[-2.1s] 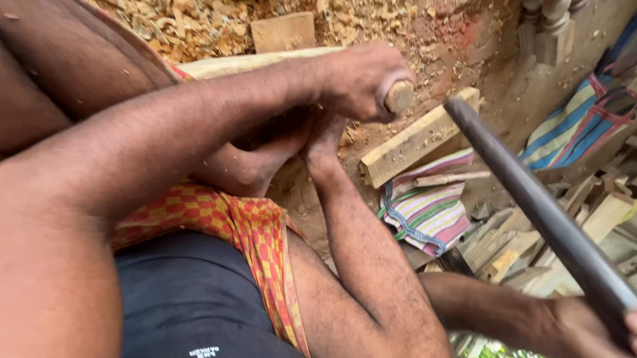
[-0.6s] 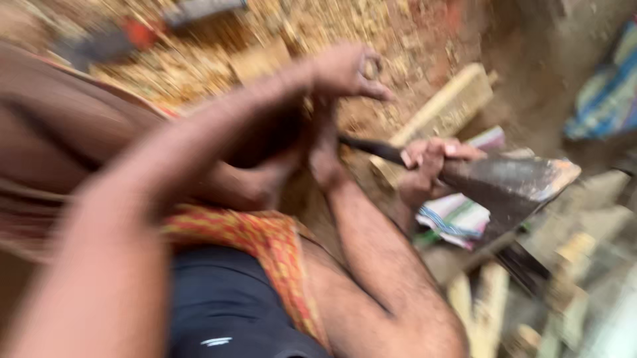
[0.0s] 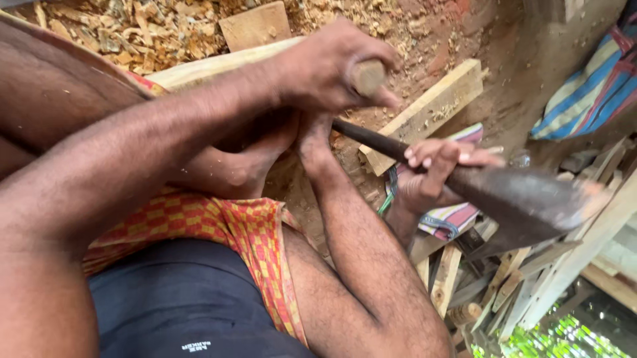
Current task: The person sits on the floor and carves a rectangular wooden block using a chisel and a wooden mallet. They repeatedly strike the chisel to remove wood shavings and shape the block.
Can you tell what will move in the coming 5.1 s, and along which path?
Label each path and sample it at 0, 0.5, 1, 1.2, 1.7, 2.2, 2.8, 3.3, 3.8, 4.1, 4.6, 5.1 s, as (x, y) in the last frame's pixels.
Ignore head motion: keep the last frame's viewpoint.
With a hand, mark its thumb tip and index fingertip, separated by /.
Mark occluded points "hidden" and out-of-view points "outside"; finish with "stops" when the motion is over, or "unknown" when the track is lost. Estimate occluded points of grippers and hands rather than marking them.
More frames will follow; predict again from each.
narrow wooden-handled chisel: (366, 78) (348, 69) (271, 100) (330, 77) (339, 29) (374, 17) (337, 38) (368, 91) (380, 78) (359, 76) (330, 62) (315, 62)
iron adze with dark handle: (488, 189) (471, 138) (464, 214) (450, 199) (442, 192) (442, 180) (483, 231) (502, 224) (497, 139) (583, 251) (560, 274) (400, 134)
left hand: (386, 112)/(363, 84) (355, 94)/(351, 78) (339, 98)/(321, 93) (346, 84)/(335, 76) (347, 39)/(336, 43) (389, 35)/(359, 42) (389, 72)/(344, 58) (395, 113)/(392, 71) (385, 104)/(395, 66) (371, 96)/(379, 65) (339, 84)/(341, 72) (350, 92)/(343, 78)
right hand: (297, 92)/(314, 91) (296, 79)/(312, 80) (326, 71)/(341, 76) (422, 168)/(433, 169) (418, 156)/(430, 161) (391, 106)/(398, 96) (327, 72)/(310, 62) (317, 77)/(303, 70) (311, 78)/(302, 70) (321, 77)/(310, 70) (467, 184)/(470, 131) (337, 56)/(320, 42)

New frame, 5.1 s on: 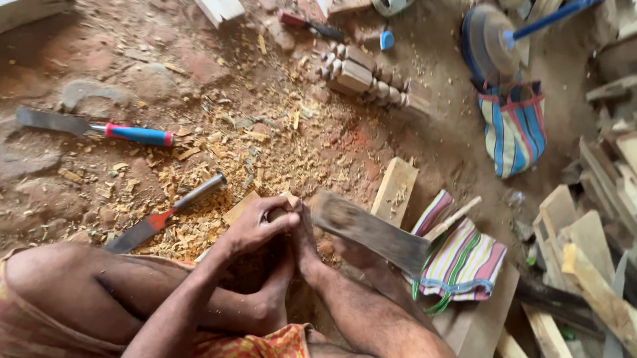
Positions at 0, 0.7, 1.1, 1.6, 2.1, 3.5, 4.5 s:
narrow wooden-handled chisel: (273, 215) (264, 219) (258, 222) (312, 187) (285, 199) (286, 214) (269, 222)
iron adze with dark handle: (363, 231) (398, 256) (401, 268) (417, 260) (449, 276) (386, 251) (400, 241)
left hand: (300, 219)/(296, 215) (286, 209)/(277, 224) (288, 208)/(281, 220) (337, 198)/(316, 197) (318, 203)/(295, 202) (301, 221)/(298, 211) (292, 219)/(288, 207)
right hand: (292, 206)/(282, 204) (293, 207)/(286, 203) (293, 209)/(287, 206) (290, 212)/(285, 207) (292, 225)/(279, 223) (299, 224)/(289, 223) (295, 206)/(286, 205)

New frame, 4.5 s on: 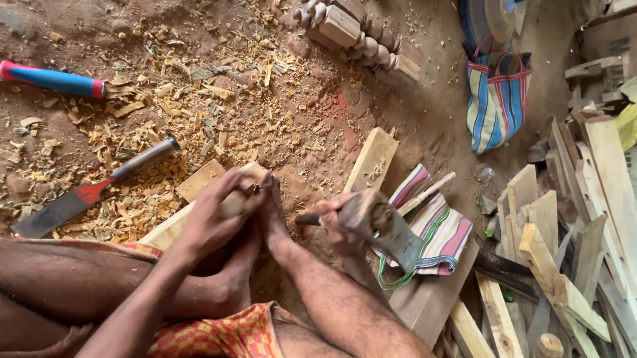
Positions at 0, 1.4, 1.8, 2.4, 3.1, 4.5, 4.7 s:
narrow wooden-handled chisel: (235, 200) (152, 176) stops
wide chisel with red-marked blade: (98, 189) (96, 190) (217, 119) (227, 170) (261, 182) (247, 214) (218, 201)
iron adze with dark handle: (376, 221) (409, 204) (420, 219) (471, 245) (414, 219) (441, 235) (444, 234)
left hand: (262, 198)/(258, 183) (160, 162)/(148, 137) (212, 160)/(228, 125) (293, 213)/(292, 194) (326, 214)/(324, 191) (336, 243)/(338, 232) (325, 210)/(329, 201)
right hand: (265, 179)/(256, 175) (261, 180)/(261, 169) (273, 188)/(267, 165) (364, 210)/(387, 202) (383, 226)/(394, 204) (422, 272)/(405, 229) (421, 275)/(418, 219)

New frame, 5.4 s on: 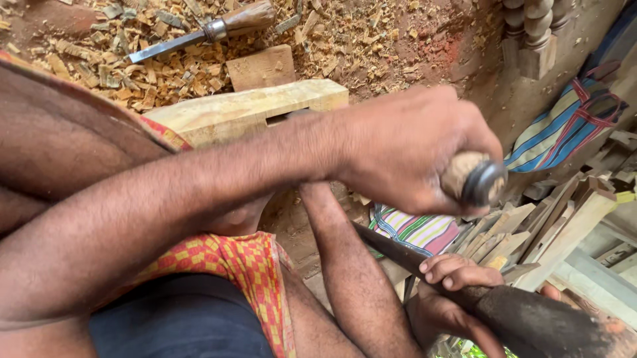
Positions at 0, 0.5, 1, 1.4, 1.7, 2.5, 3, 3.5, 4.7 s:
wide chisel with red-marked blade: (460, 174) (413, 177) (412, 125) (369, 149) (366, 149) (359, 149) (380, 148) (333, 185) (395, 190)
iron adze with dark handle: (523, 316) (540, 312) (473, 252) (512, 305) (406, 200) (442, 203) (484, 269) (457, 255) (491, 311)
left hand: (456, 210)/(463, 188) (401, 196)/(421, 181) (413, 170)/(408, 166) (379, 180)/(360, 159) (379, 169)/(388, 159) (371, 166)/(371, 153) (398, 171)/(386, 150) (359, 210)/(345, 190) (416, 225)/(383, 192)
right hand: (487, 356)/(461, 277) (422, 252)/(423, 215) (424, 253)/(411, 226) (461, 288)/(447, 250) (371, 200)/(379, 194) (382, 197)/(393, 174) (400, 222)/(411, 207) (402, 222)/(404, 209) outside/(524, 270)

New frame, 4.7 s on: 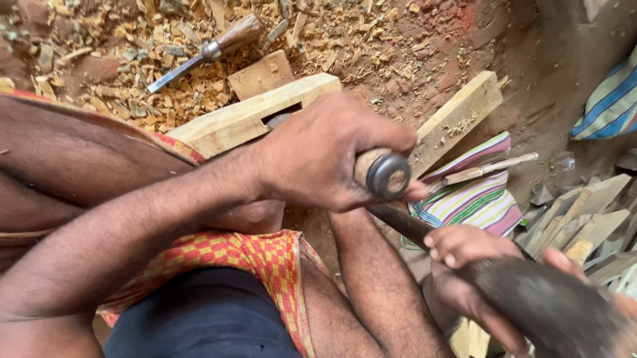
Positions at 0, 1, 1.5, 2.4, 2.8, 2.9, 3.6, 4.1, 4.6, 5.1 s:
wide chisel with red-marked blade: (376, 169) (297, 190) (409, 176) (325, 207) (402, 170) (402, 183) (420, 95) (374, 175) (382, 146) (377, 138)
iron adze with dark handle: (523, 293) (450, 215) (527, 250) (487, 213) (545, 253) (576, 308) (534, 230) (592, 301) (512, 226) (485, 202)
left hand: (402, 202)/(366, 173) (304, 195)/(327, 179) (420, 207)/(409, 163) (367, 179)/(362, 174) (440, 161)/(439, 141) (421, 171)/(432, 157) (439, 93)/(432, 101) (385, 170)/(391, 157) (402, 138)/(382, 127) (397, 147)/(388, 129)
right hand: (516, 347)/(562, 245) (317, 148)/(375, 90) (474, 280)/(528, 201) (463, 245)/(438, 204) (519, 316)/(477, 228) (553, 355)/(506, 254) (485, 283)/(457, 199) (337, 170)/(350, 148) (291, 125)/(316, 121) (295, 127)/(319, 128)

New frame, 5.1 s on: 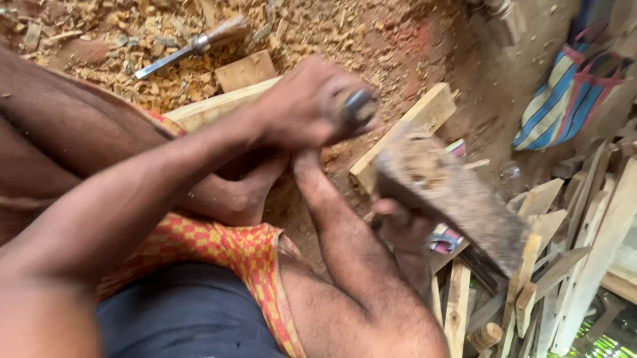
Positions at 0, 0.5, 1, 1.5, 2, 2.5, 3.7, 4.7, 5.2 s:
narrow wooden-handled chisel: (194, 47) (194, 47) (194, 47) (194, 47) (194, 47) hidden (369, 35) (347, 107) (307, 115)
wide chisel with red-marked blade: (351, 107) (363, 104) (320, 127) (357, 111) (421, 105) (123, 32) (152, 26) hidden hidden
iron adze with dark handle: (443, 189) (503, 217) (446, 194) (436, 155) (445, 199) (449, 189) (456, 200) (447, 164) (400, 132)
left hand: (367, 132)/(358, 118) (381, 120)/(351, 108) (370, 140)/(342, 127) (356, 129)/(358, 118) (413, 131)/(406, 89) (233, 26)/outside (366, 69)/(360, 46) (356, 135)/(357, 111) (335, 128)/(333, 107)
right hand: (274, 126)/(295, 131) (472, 256)/(437, 207) (383, 198)/(388, 177) (380, 162)/(388, 161) (428, 222)/(447, 163) (427, 220)/(448, 156) (433, 230)/(455, 159) (278, 132)/(297, 124) (280, 130)/(294, 127)

